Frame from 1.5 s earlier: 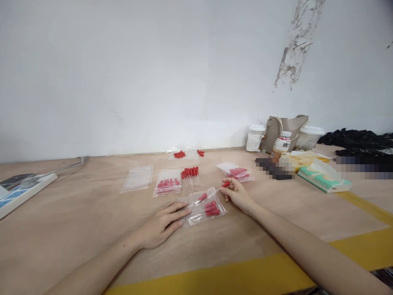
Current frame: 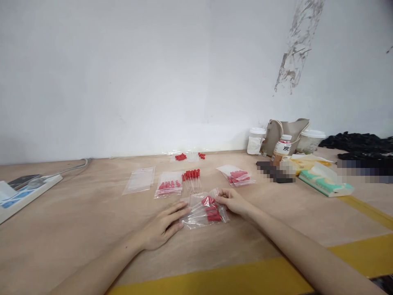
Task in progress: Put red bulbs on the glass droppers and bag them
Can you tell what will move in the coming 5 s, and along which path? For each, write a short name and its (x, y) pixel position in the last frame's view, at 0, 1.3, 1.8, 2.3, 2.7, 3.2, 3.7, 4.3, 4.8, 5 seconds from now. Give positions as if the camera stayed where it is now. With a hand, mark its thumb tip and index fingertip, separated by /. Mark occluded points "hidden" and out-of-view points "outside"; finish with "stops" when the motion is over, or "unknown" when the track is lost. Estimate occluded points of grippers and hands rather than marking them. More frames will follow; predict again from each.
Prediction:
clear zip bag: (206, 210) (171, 183) stops
clear zip bag: (139, 180) (142, 179) (195, 199) (206, 219) (205, 213) (205, 214) (206, 212) (204, 209) (205, 211) (206, 212)
glass dropper with red bulb: hidden hidden (200, 178) (204, 172) (229, 192) (231, 193) (217, 210) (211, 211) (205, 215) (204, 216)
left hand: (182, 223)/(192, 209) (146, 192)/(142, 188) (169, 209)/(175, 206) (184, 238)/(194, 219) (182, 231)/(194, 220) (182, 230)/(193, 220) (183, 230)/(191, 210) (184, 230)/(194, 213) stops
right hand: (213, 198)/(217, 201) (185, 182)/(189, 185) (197, 177)/(202, 183) (205, 169)/(206, 173) (227, 187)/(232, 176) (229, 187)/(234, 176) (227, 201)/(230, 199) (222, 213)/(223, 208) (219, 210)/(214, 212) (225, 197)/(227, 200)

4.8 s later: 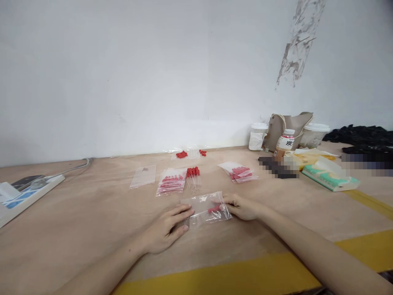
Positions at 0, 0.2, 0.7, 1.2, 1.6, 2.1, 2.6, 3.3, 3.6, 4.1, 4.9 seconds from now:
glass dropper with red bulb: hidden hidden (198, 177) (212, 176) (234, 188) (231, 193) (216, 202) (213, 213) (206, 214) stops
glass dropper with red bulb: hidden hidden hidden (204, 178) (204, 178) (204, 178) (204, 178) (204, 178) (204, 178) (204, 178) (233, 190)
right hand: (221, 207)/(216, 209) (227, 194)/(228, 197) (200, 176)/(202, 177) (208, 175)/(210, 170) (230, 181)/(236, 171) (231, 186)/(235, 181) (225, 194)/(227, 193) (225, 212)/(229, 209) (219, 210)/(220, 210) (216, 182)/(218, 178) (231, 183)/(235, 170)

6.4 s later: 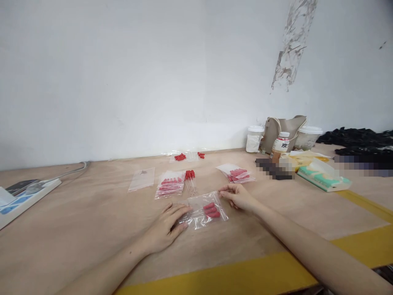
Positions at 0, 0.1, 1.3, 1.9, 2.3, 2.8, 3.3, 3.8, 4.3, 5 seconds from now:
glass dropper with red bulb: hidden hidden (208, 178) (232, 190) (230, 191) (216, 205) (206, 210) hidden hidden hidden
glass dropper with red bulb: hidden hidden hidden hidden hidden hidden hidden (195, 181) (206, 175) (216, 198)
right hand: (220, 192)/(219, 193) (220, 189)/(219, 190) (212, 175)/(212, 165) (231, 183)/(236, 176) (231, 185)/(232, 180) (222, 204)/(223, 196) (222, 201)/(217, 191) (200, 179)/(200, 182) (206, 173)/(204, 166) (221, 189)/(224, 187)

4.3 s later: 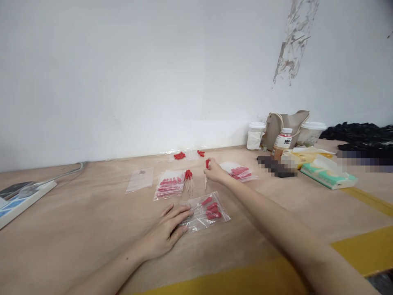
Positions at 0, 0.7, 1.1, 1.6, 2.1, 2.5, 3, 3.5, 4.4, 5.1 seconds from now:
clear zip bag: (206, 211) (207, 212) (207, 213) (207, 213) (222, 206) (220, 182) (218, 177) stops
clear zip bag: (140, 179) (140, 179) (140, 179) (140, 179) (140, 179) (141, 179) (142, 178) (138, 202) (203, 219) (200, 216)
glass dropper with red bulb: (206, 175) (216, 199) (208, 206) hidden hidden hidden hidden hidden hidden hidden
glass dropper with red bulb: hidden hidden hidden hidden hidden hidden hidden hidden (192, 181) (224, 184)
left hand: (186, 227)/(195, 214) (186, 226)/(196, 216) (187, 226)/(194, 210) (187, 227)/(194, 209) (183, 220)/(189, 205) (147, 188)/(145, 182) (141, 184)/(142, 185) (134, 205)/(129, 216) (197, 241)/(210, 225) (193, 228)/(204, 219)
right hand: (206, 172)/(204, 165) (222, 188)/(224, 187) (218, 199)/(219, 196) (218, 191)/(219, 194) (230, 188)/(234, 191) (232, 180)/(236, 180) (229, 189)/(233, 184) (223, 189)/(226, 185) (197, 181)/(197, 182) (220, 186)/(226, 166)

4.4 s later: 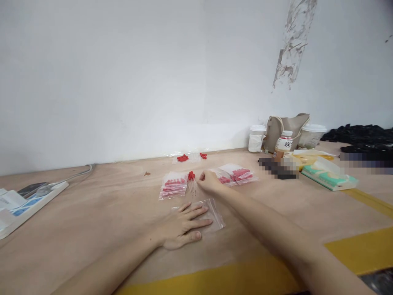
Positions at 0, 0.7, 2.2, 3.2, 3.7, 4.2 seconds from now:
clear zip bag: (206, 216) (203, 213) (208, 211) (211, 208) stops
glass dropper with red bulb: (195, 182) (226, 185) (216, 207) (211, 211) stops
glass dropper with red bulb: hidden hidden hidden hidden (194, 183) (204, 177)
left hand: (201, 238)/(213, 223) (196, 225)/(207, 218) (200, 224)/(214, 217) (195, 223)/(201, 209) (193, 224)/(201, 213) (193, 223)/(200, 212)
right hand: (200, 182)/(201, 183) (223, 186)/(228, 167) (222, 208)/(223, 205) (222, 209)/(216, 208) (206, 183)/(206, 183) (202, 176)/(200, 168)

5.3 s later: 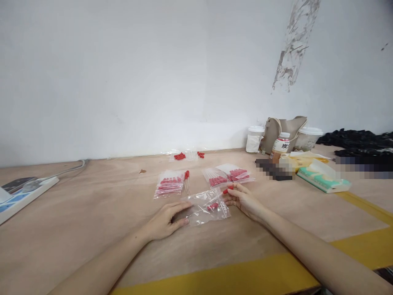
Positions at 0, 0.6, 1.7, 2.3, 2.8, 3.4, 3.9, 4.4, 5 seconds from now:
glass dropper with red bulb: (219, 197) (208, 207) hidden (206, 210) (206, 210) (206, 210) (206, 210) (206, 210) hidden
glass dropper with red bulb: (188, 180) (188, 180) hidden (199, 181) (234, 186) (221, 197) (210, 203) (202, 203) (202, 203)
left hand: (187, 220)/(195, 204) (188, 220)/(195, 204) (188, 218)/(196, 209) (188, 221)/(196, 209) (188, 221)/(197, 209) (189, 221)/(197, 208) (189, 221)/(196, 205) (189, 220)/(199, 211) (188, 222)/(199, 209)
right hand: (227, 189)/(230, 187) (214, 199)/(214, 204) unknown

